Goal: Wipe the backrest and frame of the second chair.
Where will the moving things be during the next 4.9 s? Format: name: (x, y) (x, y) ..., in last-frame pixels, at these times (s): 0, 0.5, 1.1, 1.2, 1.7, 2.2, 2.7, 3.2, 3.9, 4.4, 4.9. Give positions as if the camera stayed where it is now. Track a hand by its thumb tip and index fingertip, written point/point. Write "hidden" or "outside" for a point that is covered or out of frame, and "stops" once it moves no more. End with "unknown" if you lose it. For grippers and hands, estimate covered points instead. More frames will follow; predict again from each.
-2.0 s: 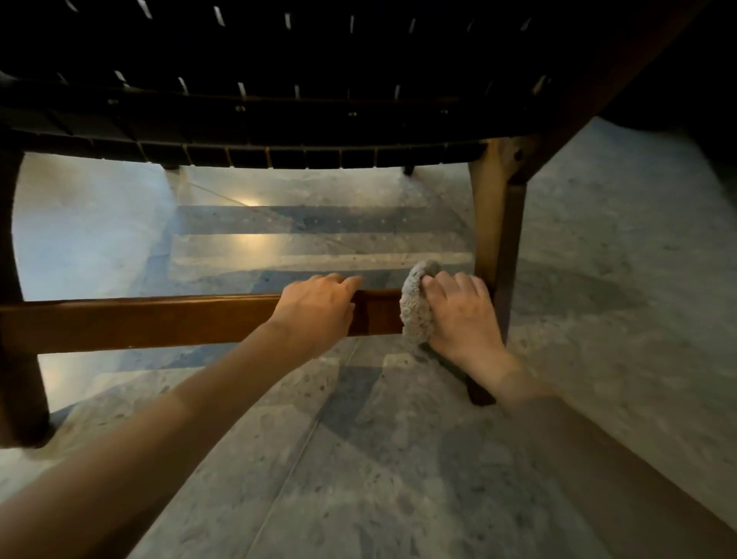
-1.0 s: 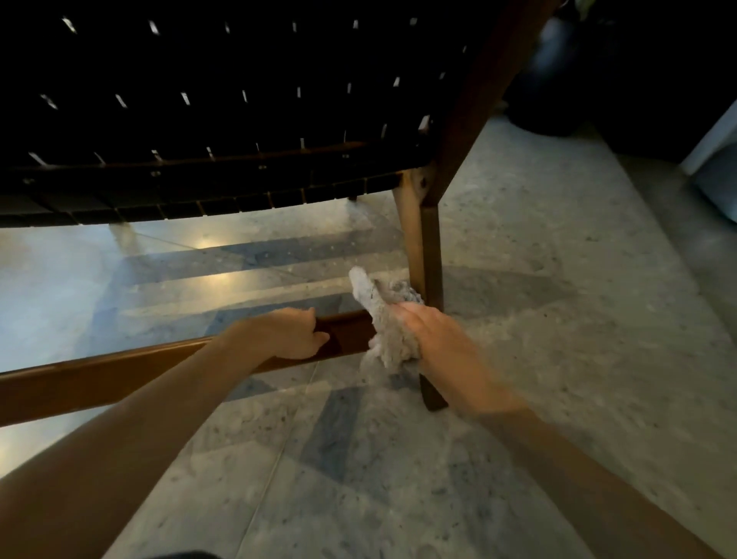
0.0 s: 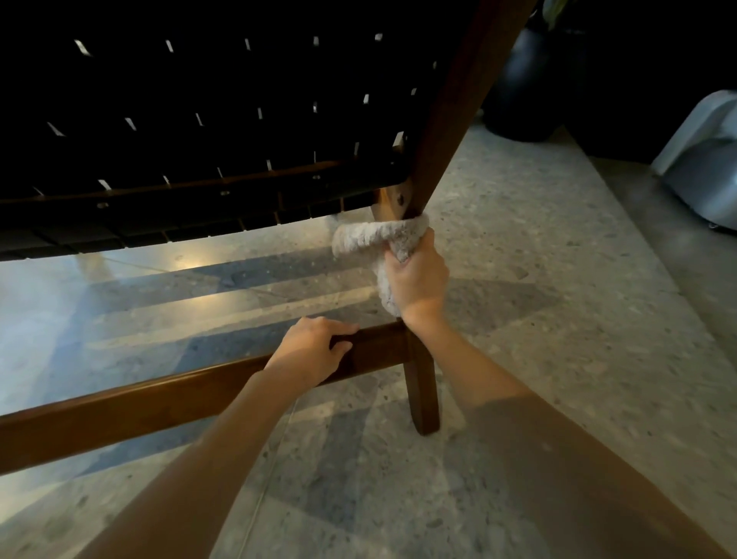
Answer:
gray cleaning cloth: (385, 244) (394, 325) (410, 345) (401, 287) (385, 298) (500, 237) outside outside (428, 137) (421, 191) (279, 341)
left hand: (349, 335)/(359, 317) (345, 333)/(356, 318) (344, 336)/(356, 320) (344, 337)/(356, 321) (347, 335)/(361, 316) (471, 220)/(479, 201) outside unknown
right hand: (386, 245)/(409, 233) (404, 334)/(417, 315) (426, 332)/(428, 326) (420, 277)/(428, 274) (394, 284)/(405, 287) (486, 229)/(518, 174) outside unknown

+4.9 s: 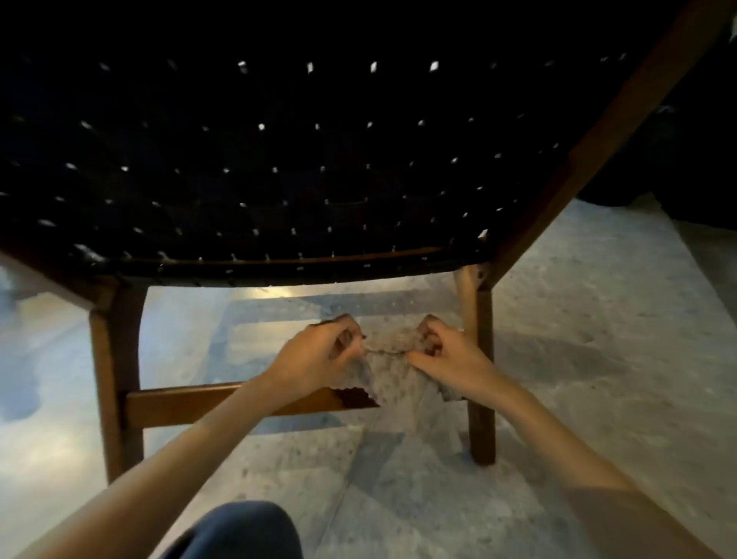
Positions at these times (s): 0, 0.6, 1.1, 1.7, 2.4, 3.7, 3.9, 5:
gray cleaning cloth: (394, 367) (334, 391) (415, 338) (429, 286) (421, 283) (397, 284) (331, 295) (142, 324)
left hand: (364, 339)/(362, 334) (350, 372)/(346, 350) (320, 362)/(323, 339) (302, 379)/(316, 370) (305, 379)/(321, 365) (256, 393)/(269, 364) (235, 392)/(243, 371) (93, 378)/(74, 346)
right hand: (402, 354)/(409, 342) (359, 349)/(363, 336) (429, 317)/(446, 314) (436, 277)/(448, 273) (427, 278)/(451, 264) (390, 283)/(410, 266) (328, 294)/(341, 273) (138, 336)/(127, 299)

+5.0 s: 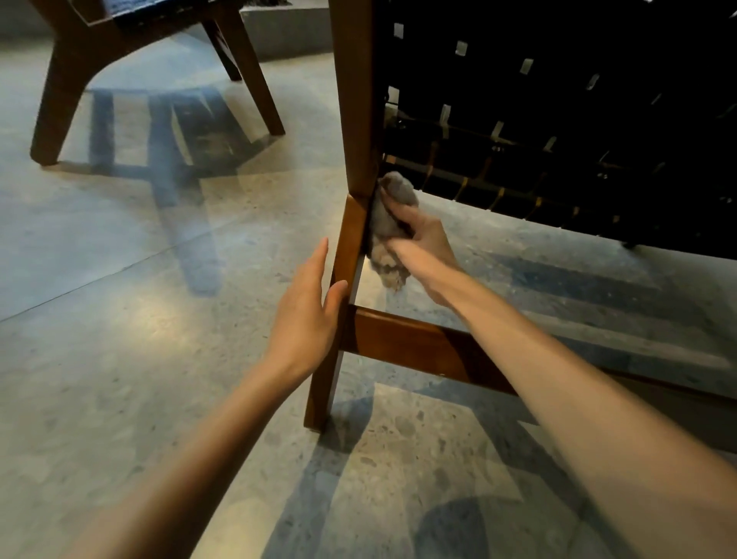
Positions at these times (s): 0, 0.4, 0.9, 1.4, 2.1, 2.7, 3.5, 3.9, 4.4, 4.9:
gray cleaning cloth: (389, 228) (387, 210) (408, 281) (637, 359) outside outside outside outside outside outside
left hand: (346, 277)/(329, 231) (336, 293)/(334, 248) (371, 302)/(341, 240) (675, 332)/(637, 310) outside outside outside outside outside outside
right hand: (383, 242)/(380, 192) (386, 215)/(396, 165) (433, 285)/(423, 253) (711, 324)/outside outside outside outside outside outside outside

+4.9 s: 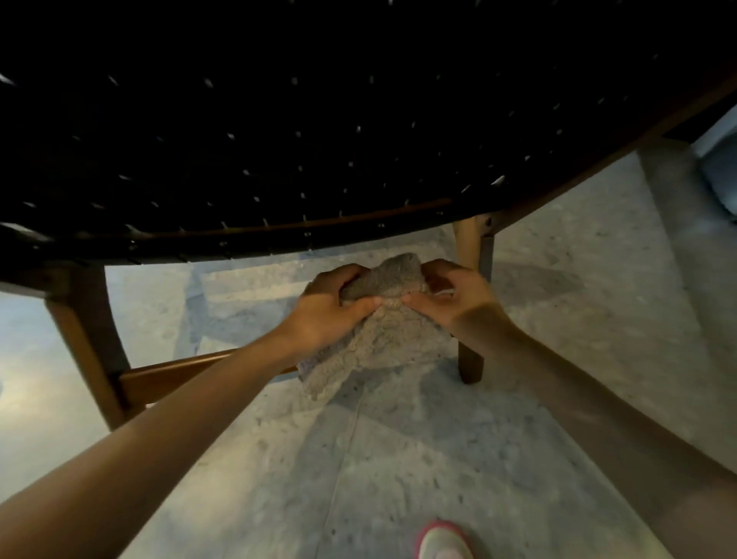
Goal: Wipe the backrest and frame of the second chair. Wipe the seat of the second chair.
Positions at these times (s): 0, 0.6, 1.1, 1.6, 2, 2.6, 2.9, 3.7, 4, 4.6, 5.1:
gray cleaning cloth: (380, 323) hidden hidden hidden hidden hidden outside (59, 50) (55, 55) (49, 73) (49, 78)

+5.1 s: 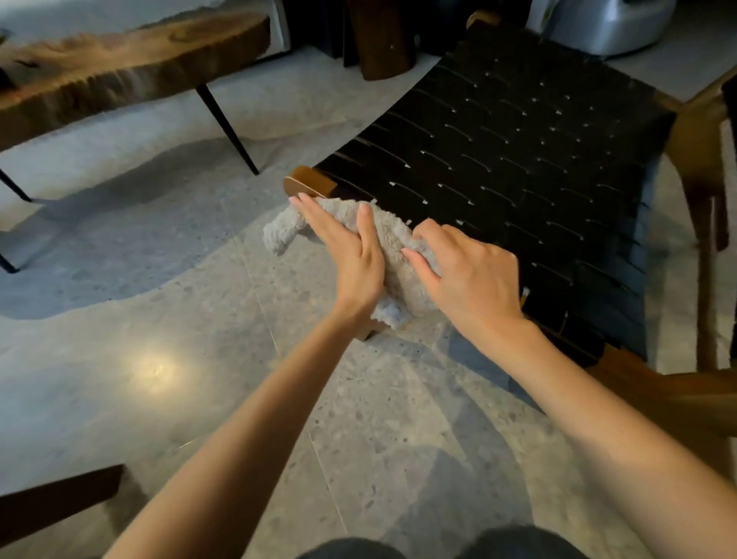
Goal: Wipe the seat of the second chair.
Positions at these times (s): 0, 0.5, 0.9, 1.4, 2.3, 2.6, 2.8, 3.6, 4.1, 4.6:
gray cleaning cloth: (389, 254) (473, 317) (558, 370) (634, 430) (693, 465) (727, 497) outside outside (725, 500) (708, 508)
left hand: (367, 205)/(305, 194) (497, 289)/(424, 272) (599, 361)/(516, 321) (634, 436)/(636, 381) unknown
right hand: (408, 247)/(422, 243) (539, 336)/(554, 326) (642, 402)/(653, 409) (734, 459)/outside outside outside outside outside outside outside

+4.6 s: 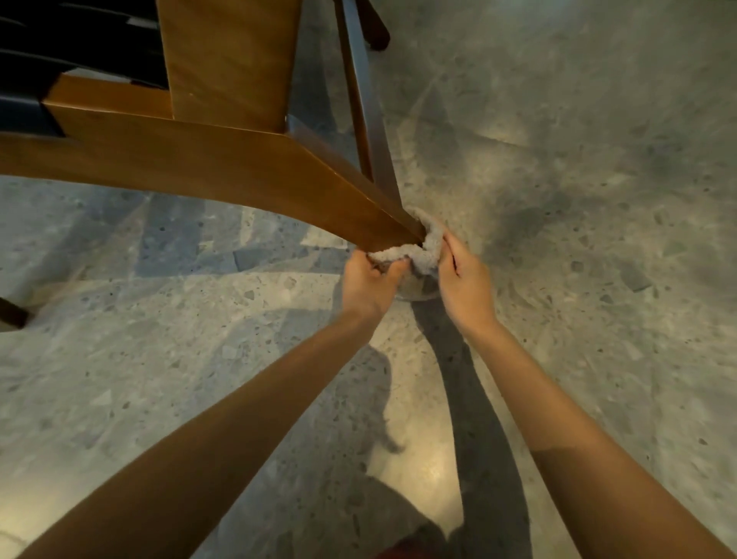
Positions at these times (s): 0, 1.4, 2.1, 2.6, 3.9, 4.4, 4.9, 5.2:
gray cleaning cloth: (415, 256) outside hidden hidden hidden outside outside outside
left hand: (404, 255)/(385, 239) outside unknown
right hand: (441, 243)/(433, 218) outside unknown

